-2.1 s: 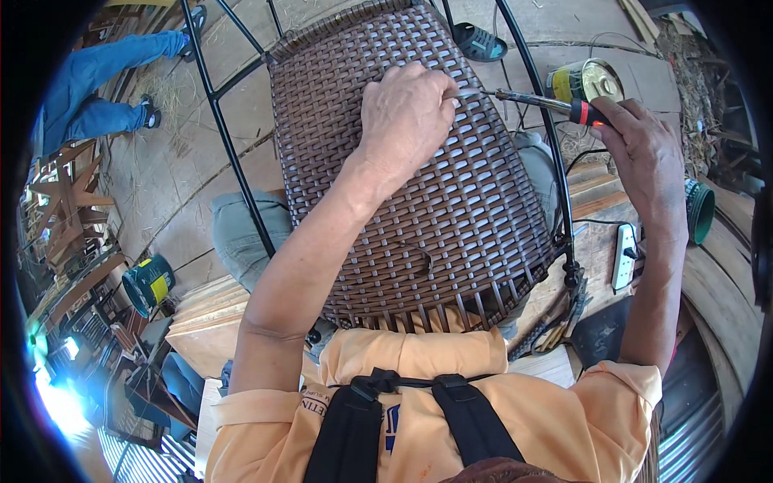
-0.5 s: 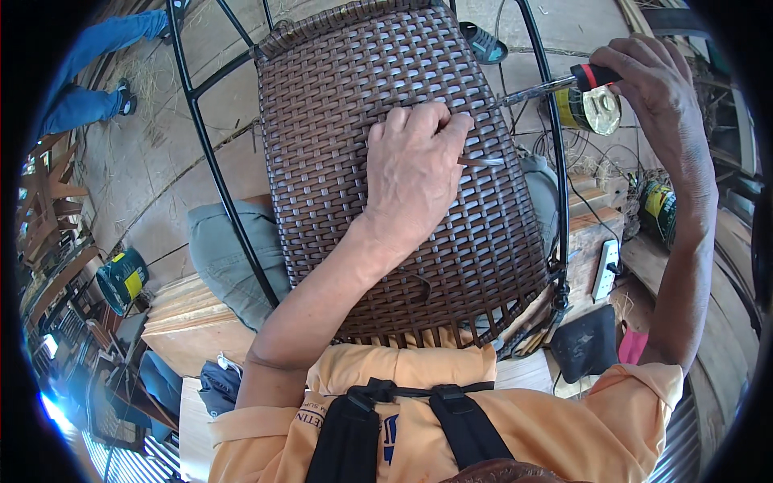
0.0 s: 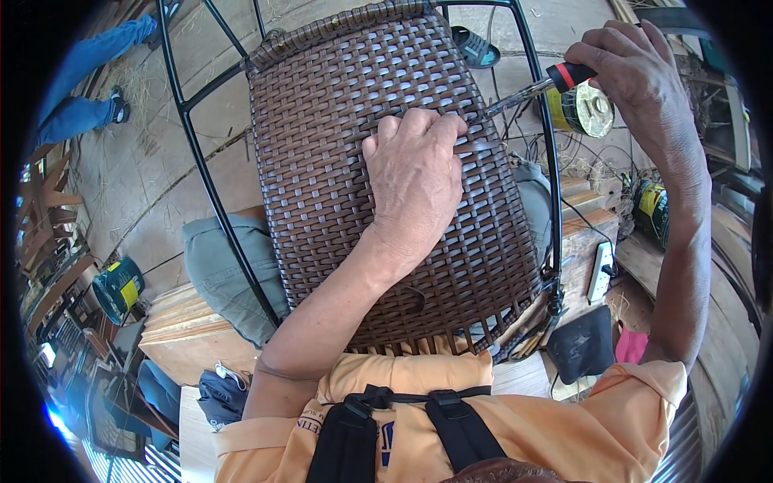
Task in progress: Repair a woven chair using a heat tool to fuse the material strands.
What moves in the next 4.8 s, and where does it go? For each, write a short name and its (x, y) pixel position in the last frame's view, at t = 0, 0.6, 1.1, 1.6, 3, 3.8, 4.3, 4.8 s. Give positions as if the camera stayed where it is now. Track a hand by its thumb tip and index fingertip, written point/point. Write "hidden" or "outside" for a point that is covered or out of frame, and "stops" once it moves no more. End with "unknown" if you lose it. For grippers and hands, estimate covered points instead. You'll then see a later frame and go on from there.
soldering iron with red and black handle: (550, 82) (548, 81) (544, 73) (603, 15) (640, 152) (473, 242) (464, 238) (460, 231)
long brown wicker strand: (475, 146) (473, 151) (482, 175) hidden (429, 157) (344, 101) (310, 106) (308, 108)
left hand: (450, 154)/(459, 130) (444, 157)/(461, 132) (448, 170)/(458, 142) (447, 164)/(464, 124) (383, 244)/(397, 213) (348, 105)/(353, 159) (316, 107)/(323, 166) (316, 112)/(326, 171)
right hand: (603, 76)/(580, 51) (596, 72)/(574, 49) (593, 60)/(569, 37) (657, 54)/(635, 20) (632, 204)/(636, 180) (487, 278)/(504, 282) (479, 276)/(504, 280) (477, 270)/(506, 278)

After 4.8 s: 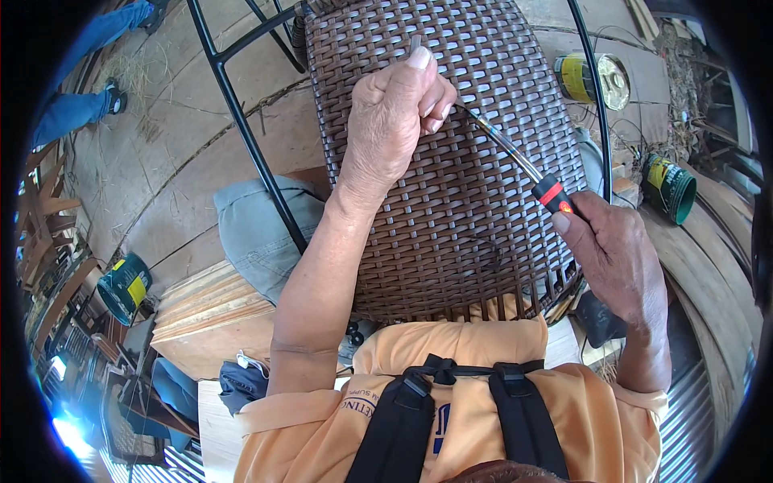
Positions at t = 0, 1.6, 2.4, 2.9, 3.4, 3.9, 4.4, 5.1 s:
soldering iron with red and black handle: (540, 184) (542, 180) (543, 175) (585, 193) (652, 156) stops
brown woven chair with black metal frame: (444, 151) (444, 151) (444, 151) (444, 151) (437, 131) (440, 146) (442, 151) (445, 152)
long brown wicker strand: (415, 45) (413, 43) (412, 42) (407, 41) (484, 126) (529, 195) stops
left hand: (418, 52)/(416, 117) (423, 53)/(414, 116) (419, 52)/(410, 116) (411, 51)/(406, 112) (597, 230)/(574, 209) (443, 99)/(424, 98) (431, 96)/(417, 102) (439, 91)/(420, 89)
right hand: (562, 219)/(581, 228) (561, 221)/(577, 215) (567, 219)/(579, 204) (599, 239)/(613, 227) (652, 172)/(633, 167) stops

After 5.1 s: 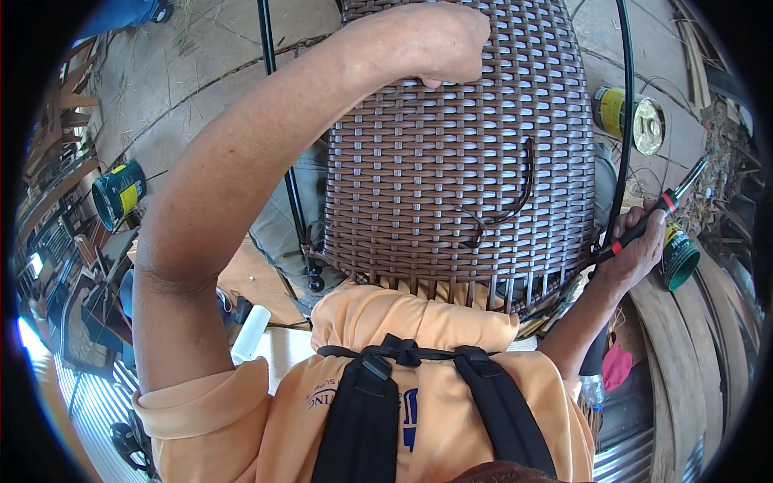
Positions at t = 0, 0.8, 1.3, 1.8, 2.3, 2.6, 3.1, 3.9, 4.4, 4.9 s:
soldering iron with red and black handle: (665, 202) (667, 200) (698, 206) (712, 96) (655, 41) (626, 32) (565, 21) (543, 20) stops
left hand: (466, 59)/(450, 56) (466, 54)/(461, 47) (470, 59)/(455, 60) (457, 61)/(454, 55) (459, 64)/(453, 55) (456, 63)/(445, 55) (437, 93)/(447, 78) stops
right hand: (662, 213)/(647, 201) (663, 211)/(647, 201) (697, 216)/(683, 203) (723, 125)/(725, 100) (694, 47)/(677, 25) (671, 32)/(647, 6) (611, 6)/outside (572, 5)/(568, 0) stops

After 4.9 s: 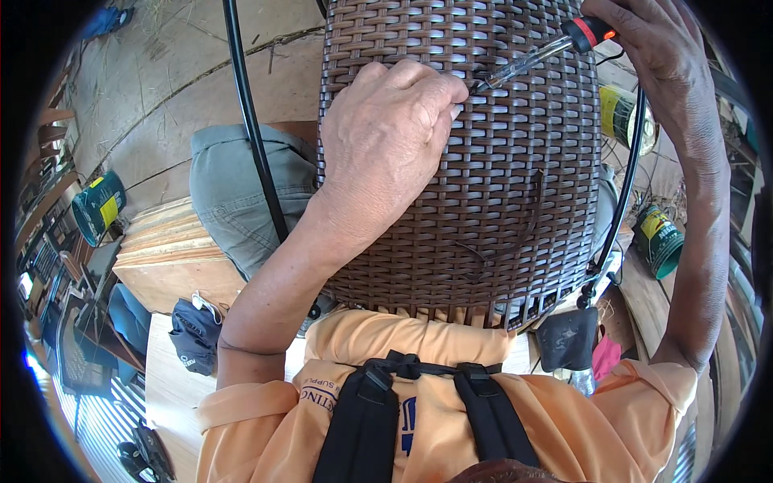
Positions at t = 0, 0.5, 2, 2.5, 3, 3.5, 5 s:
soldering iron with red and black handle: (568, 40) (556, 29) (690, 44) (684, 171) (654, 158) (655, 121) (531, 33)
left hand: (443, 111)/(450, 95) (449, 103)/(437, 93) (449, 123)/(464, 93) (459, 134)/(466, 96) (473, 133)/(470, 93) (475, 173)/(465, 113) (385, 108)/(413, 93)
right hand: (601, 23)/(602, 18) (599, 10)/(581, 2) unknown

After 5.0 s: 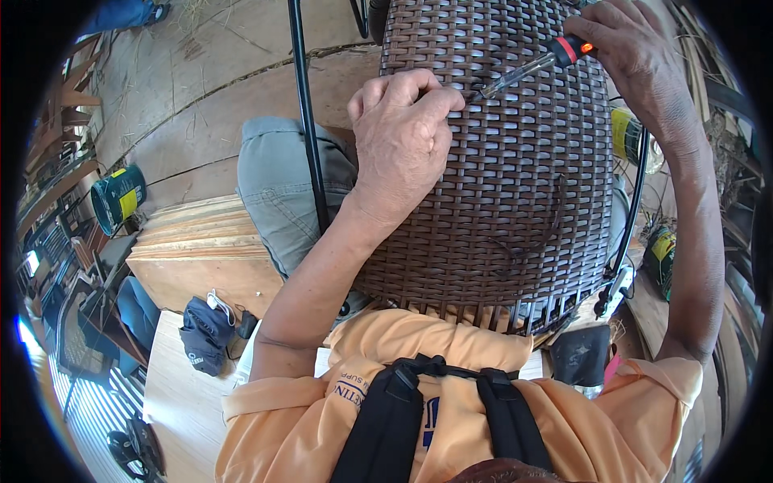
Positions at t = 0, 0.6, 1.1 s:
soldering iron with red and black handle: (552, 56) (553, 51) (541, 44)
left hand: (429, 116)/(454, 104) (433, 130)/(453, 108) (443, 148)/(457, 119)
right hand: (591, 48)/(579, 37) (593, 44)/(576, 29) (586, 41)/(563, 18)

